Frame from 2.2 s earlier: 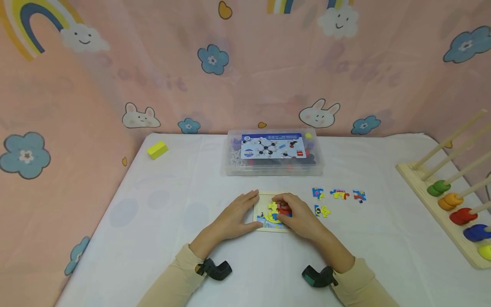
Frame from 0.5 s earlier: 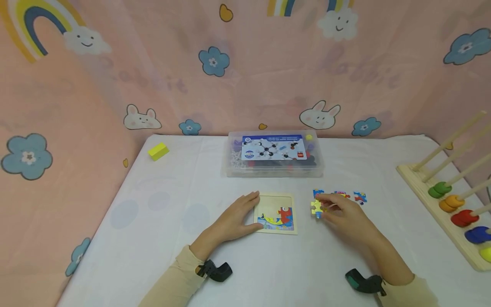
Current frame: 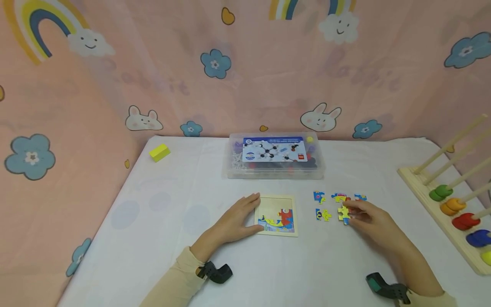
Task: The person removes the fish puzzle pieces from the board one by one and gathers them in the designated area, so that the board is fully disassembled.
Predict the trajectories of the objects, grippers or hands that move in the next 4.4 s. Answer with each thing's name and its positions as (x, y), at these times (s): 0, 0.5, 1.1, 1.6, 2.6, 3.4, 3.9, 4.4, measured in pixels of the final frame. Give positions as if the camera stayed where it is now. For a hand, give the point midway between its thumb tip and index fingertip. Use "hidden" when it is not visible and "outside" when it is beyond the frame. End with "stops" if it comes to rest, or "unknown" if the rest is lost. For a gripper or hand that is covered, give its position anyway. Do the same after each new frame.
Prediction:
right hand: (350, 210) (351, 213) (352, 212) (346, 209) (301, 209) (291, 215) stops

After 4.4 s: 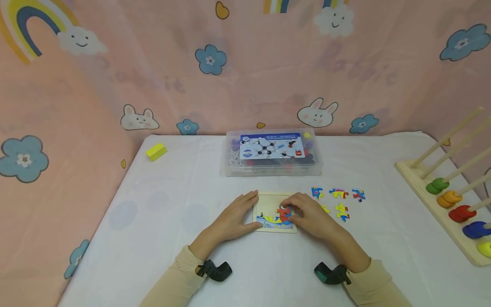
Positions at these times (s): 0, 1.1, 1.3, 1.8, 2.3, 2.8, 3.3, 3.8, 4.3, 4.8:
red puzzle piece: (285, 211) (292, 205) (304, 202) (339, 205) (361, 211) stops
right hand: (290, 211) (299, 204) (310, 202) (346, 204) (368, 210) (367, 211) (367, 208) (350, 207) (317, 209) (284, 211)

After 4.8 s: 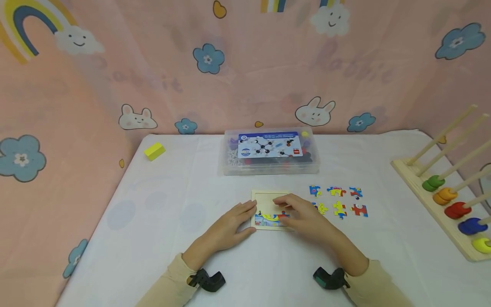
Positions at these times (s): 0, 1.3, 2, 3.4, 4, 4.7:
light blue corner puzzle piece with yellow tip: (260, 219) (260, 218) (260, 218) (305, 221) (321, 228) (320, 228)
right hand: (282, 209) (266, 217) (267, 217) (311, 218) (326, 226) (325, 227)

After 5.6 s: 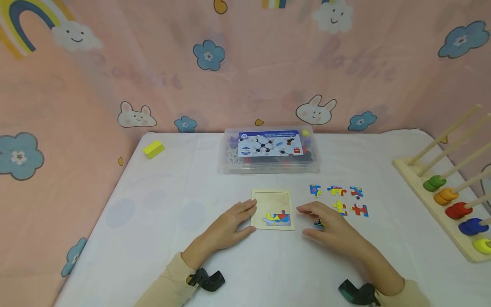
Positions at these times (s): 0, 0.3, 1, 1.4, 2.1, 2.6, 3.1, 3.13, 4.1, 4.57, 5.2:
yellow and blue striped edge puzzle piece: (272, 219) (272, 219) (271, 220) (271, 219) (271, 219) (271, 218) (275, 213) (275, 213) (328, 218) (345, 228) (344, 229)
right hand: (305, 220) (288, 217) (274, 222) (274, 222) (275, 220) (275, 217) (278, 213) (279, 213) (330, 218) (347, 227) (346, 230)

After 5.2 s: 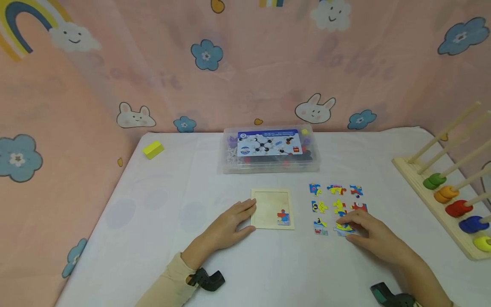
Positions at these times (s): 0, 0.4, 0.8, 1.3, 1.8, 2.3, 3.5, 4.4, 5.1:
red and blue corner puzzle piece: (283, 218) (283, 218) (283, 218) (283, 218) (283, 218) (283, 218) (283, 217) (283, 217) (323, 219)
right hand: (346, 229) (348, 226) (347, 223) (326, 219) (299, 214) (289, 215) (289, 217) (289, 217) (329, 216)

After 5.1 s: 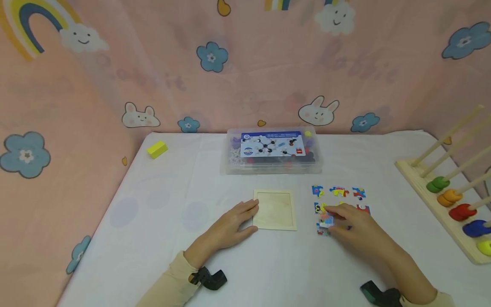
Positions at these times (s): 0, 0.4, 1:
red and blue corner puzzle piece: (326, 220) (360, 226) (369, 231)
right hand: (332, 217) (364, 225) (373, 230)

